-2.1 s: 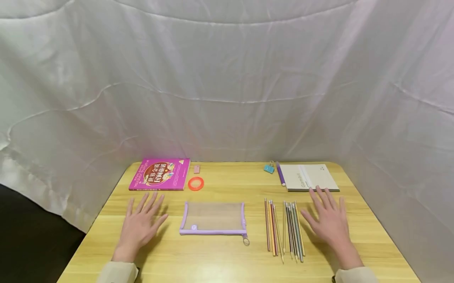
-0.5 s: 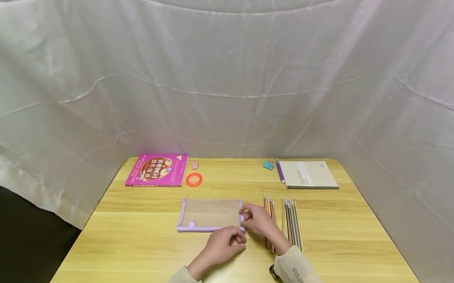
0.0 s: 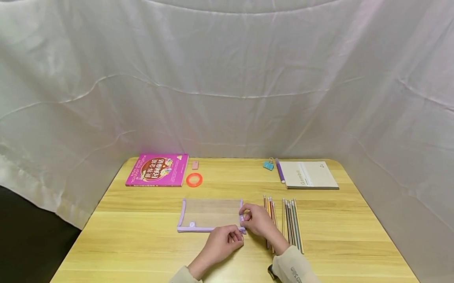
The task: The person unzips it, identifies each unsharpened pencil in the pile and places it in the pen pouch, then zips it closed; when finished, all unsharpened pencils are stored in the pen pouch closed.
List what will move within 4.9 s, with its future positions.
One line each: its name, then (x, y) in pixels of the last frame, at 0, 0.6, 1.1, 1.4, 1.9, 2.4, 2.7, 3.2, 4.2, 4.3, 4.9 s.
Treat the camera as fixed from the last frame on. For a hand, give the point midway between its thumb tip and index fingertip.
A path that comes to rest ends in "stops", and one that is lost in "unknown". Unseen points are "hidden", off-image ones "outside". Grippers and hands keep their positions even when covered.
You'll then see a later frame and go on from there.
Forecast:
left hand: (243, 243) (241, 237) (238, 237) (224, 237) (192, 232) (179, 230) (178, 231) (179, 231) (209, 223) stops

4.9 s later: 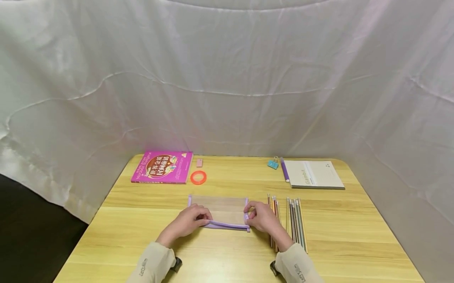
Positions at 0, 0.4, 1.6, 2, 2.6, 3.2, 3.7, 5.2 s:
yellow unsharpened pencil: (303, 225) (303, 225) (303, 225) (303, 225) (303, 225) (305, 228) (304, 216) (245, 207)
left hand: (211, 221) (212, 223) (219, 221) (220, 220) (224, 220) (226, 219) stops
right hand: (246, 218) (255, 211) (306, 213) (304, 213) (304, 213) (305, 214) (308, 201) (255, 195)

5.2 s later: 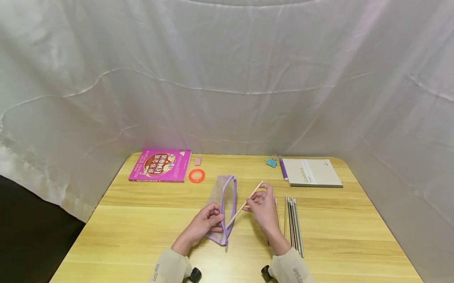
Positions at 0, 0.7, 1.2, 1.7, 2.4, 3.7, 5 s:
yellow unsharpened pencil: (244, 205) (236, 209) (232, 210) (232, 212) (227, 206) stops
right hand: (254, 193) (242, 199) (238, 200) (239, 202) (274, 194) (299, 214) (300, 213)

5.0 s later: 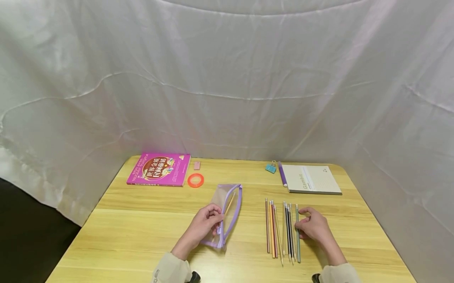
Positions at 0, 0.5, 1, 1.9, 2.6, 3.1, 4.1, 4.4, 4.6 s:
green striped unsharpened pencil: (298, 233) (300, 232) (299, 224) (267, 215) (248, 212) (245, 212) (233, 215) stops
right hand: (299, 220) (303, 219) (304, 211) (274, 202) (256, 200) (252, 202) (238, 207) stops

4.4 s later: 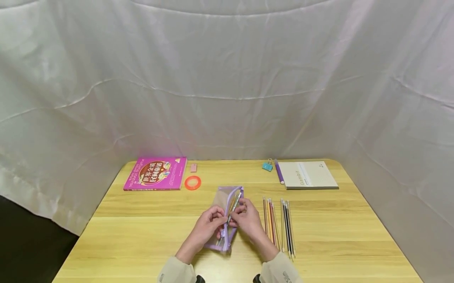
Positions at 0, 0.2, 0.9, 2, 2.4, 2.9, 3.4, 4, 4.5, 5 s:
right hand: (235, 207) (235, 207) (234, 207) (269, 205) (273, 209) (273, 213) (274, 215) (275, 216) (274, 216) (276, 208)

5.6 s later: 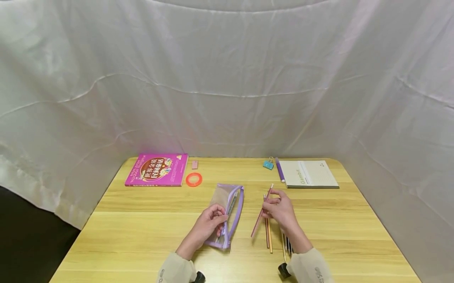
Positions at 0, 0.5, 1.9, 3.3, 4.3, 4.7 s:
red striped unsharpened pencil: (262, 211) (249, 208) (234, 217) hidden hidden hidden
right hand: (268, 199) (260, 195) (240, 208) (237, 210) (269, 203) (270, 210)

